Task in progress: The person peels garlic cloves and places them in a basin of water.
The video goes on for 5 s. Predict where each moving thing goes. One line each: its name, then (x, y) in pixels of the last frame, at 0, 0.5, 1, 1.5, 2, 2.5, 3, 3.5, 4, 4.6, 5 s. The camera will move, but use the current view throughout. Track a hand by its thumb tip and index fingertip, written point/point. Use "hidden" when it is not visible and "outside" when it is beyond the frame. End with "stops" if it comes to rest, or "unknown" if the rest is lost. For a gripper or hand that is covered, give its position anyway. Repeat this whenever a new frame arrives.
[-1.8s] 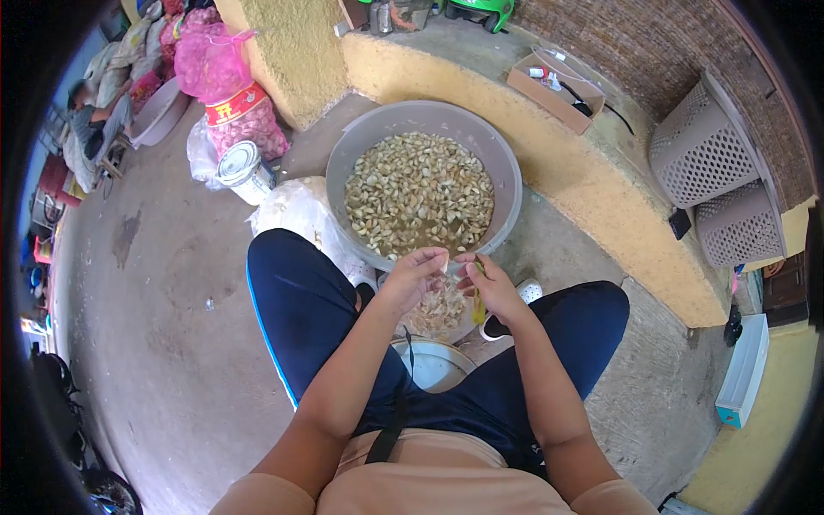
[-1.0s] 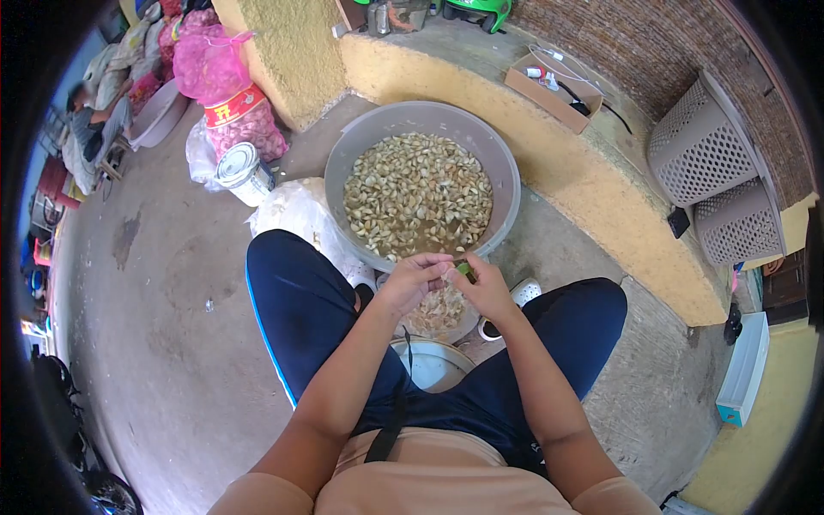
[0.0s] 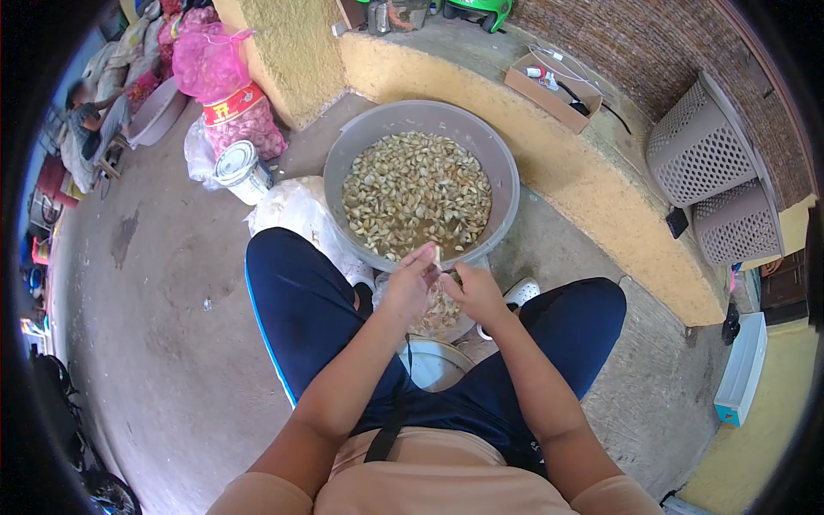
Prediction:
small knife with yellow-green handle: (455, 274) (478, 289) (479, 284) (477, 285) (472, 273) (477, 302) (478, 288) (476, 298) (481, 286) stops
single garlic clove: (438, 255) (439, 251) (450, 260) stops
left hand: (427, 253)/(432, 244) (431, 250)/(431, 242) (445, 266)/(446, 255) (449, 268)/(450, 259) (444, 268)/(445, 257) (451, 274)/(454, 262) (450, 268)/(451, 260) (447, 264)/(447, 253) (449, 266)/(448, 259) (445, 262)/(447, 253) (448, 266)/(451, 258)
right hand: (443, 276)/(458, 278) (458, 274)/(459, 266) (461, 264)/(460, 266) (462, 266)/(464, 269) (459, 273)/(464, 259) (464, 269)/(463, 272) (463, 266)/(461, 269) (466, 260)/(461, 263) (464, 262)/(461, 264) stops

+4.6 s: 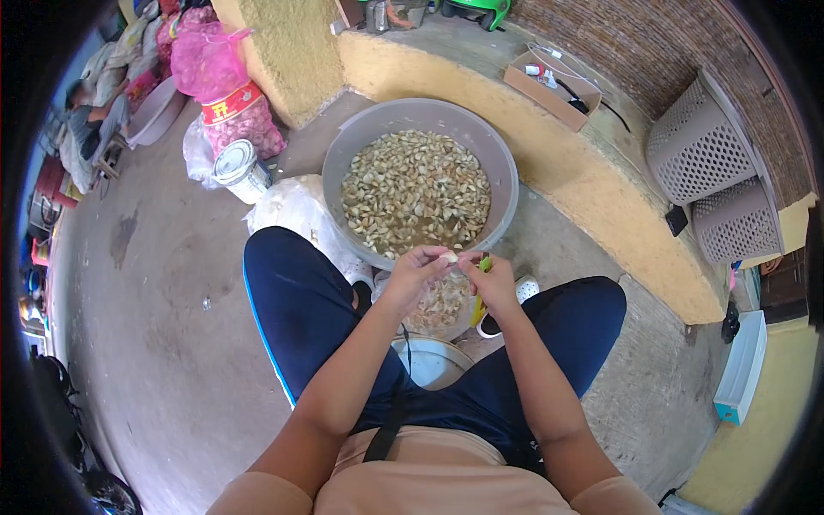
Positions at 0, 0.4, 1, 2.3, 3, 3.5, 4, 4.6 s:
small knife with yellow-green handle: (482, 283) (480, 278) (479, 278) (490, 293) (462, 283) (460, 283) (460, 283) (452, 277)
single garlic clove: (451, 257) (453, 262) (454, 268) (428, 261) hidden hidden hidden hidden
left hand: (444, 259)/(446, 250) (447, 264)/(450, 256) (447, 261)/(450, 260) (429, 258)/(431, 258) (292, 227)/(289, 221) (209, 280)/(211, 270) (290, 368)/(285, 358) (387, 305)/(394, 273)
right hand: (462, 261)/(461, 263) (463, 265)/(465, 264) (461, 267)/(466, 270) (470, 270)/(475, 275) (458, 295)/(467, 288) (454, 293)/(463, 289) (454, 292)/(462, 288) (445, 286)/(452, 280)

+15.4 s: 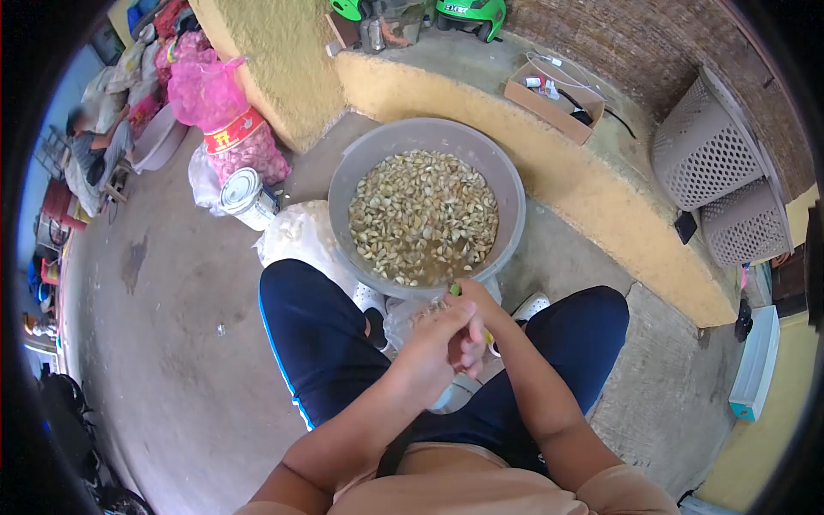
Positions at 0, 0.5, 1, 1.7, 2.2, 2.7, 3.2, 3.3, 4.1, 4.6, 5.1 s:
small knife with yellow-green handle: (456, 291) (472, 307) (474, 285) (448, 292) (482, 277) (519, 259) (517, 254) (521, 246) (483, 193) (483, 186) (479, 173)
handful of garlic cloves: hidden hidden hidden hidden hidden hidden (432, 242) (435, 235) (449, 191) (449, 185) (445, 173)
left hand: (466, 300)/(466, 335) (422, 278)/(423, 271) (413, 308)/(410, 305) (425, 306)/(433, 304) (416, 242)/(416, 241) (434, 230)/(424, 216) (439, 239)/(436, 236) (440, 228)/(439, 226) (450, 178)/(461, 183) (447, 168)/(459, 173) (453, 164)/(457, 173)
right hand: (444, 296)/(451, 292) (448, 289)/(449, 291) (461, 291)/(467, 282) (457, 301)/(453, 290) (468, 275)/(463, 269) (479, 275)/(477, 275) (475, 269)/(475, 269) (478, 260)/(477, 261) (464, 184)/(468, 180) (462, 189)/(469, 187) (461, 171)/(470, 162)

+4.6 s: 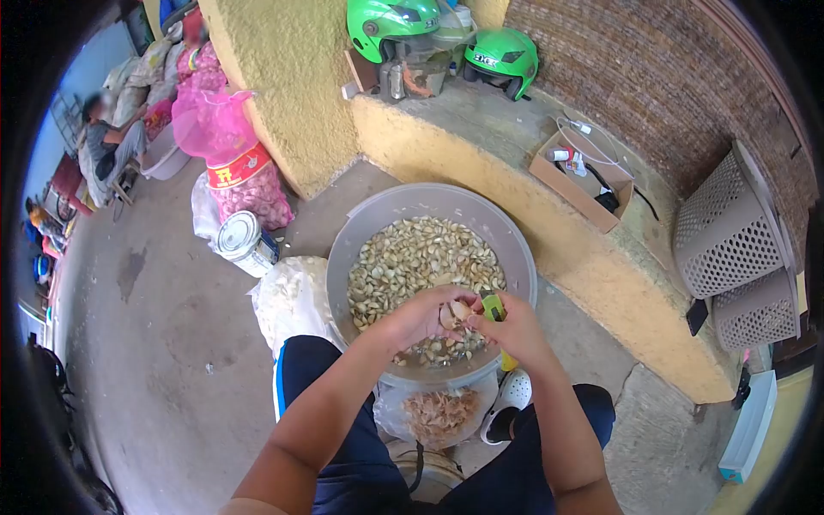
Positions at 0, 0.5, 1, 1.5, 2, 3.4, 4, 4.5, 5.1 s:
small knife with yellow-green handle: (496, 318) (493, 309) (505, 325) (496, 319) (494, 331) (486, 324) (484, 319) (486, 338) (505, 312)
handful of garlic cloves: (457, 313) (455, 302) (457, 307) (456, 310) (464, 328) (452, 329) (462, 317) (452, 342) (456, 313)
left hand: (457, 295)/(471, 297) (465, 295)/(468, 301) (463, 304)/(475, 293) (461, 291)/(470, 296) (469, 310)/(474, 318) (467, 302)/(471, 311) (460, 291)/(468, 295) (471, 314)/(469, 336) (455, 292)/(469, 304)
right hand: (471, 320)/(480, 315) (473, 305)/(485, 293) (482, 304)/(486, 295) (480, 318)/(480, 313) (461, 338)/(480, 335) (463, 320)/(483, 333) (461, 319)/(487, 321) (465, 347)/(492, 338) (483, 314)/(503, 322)

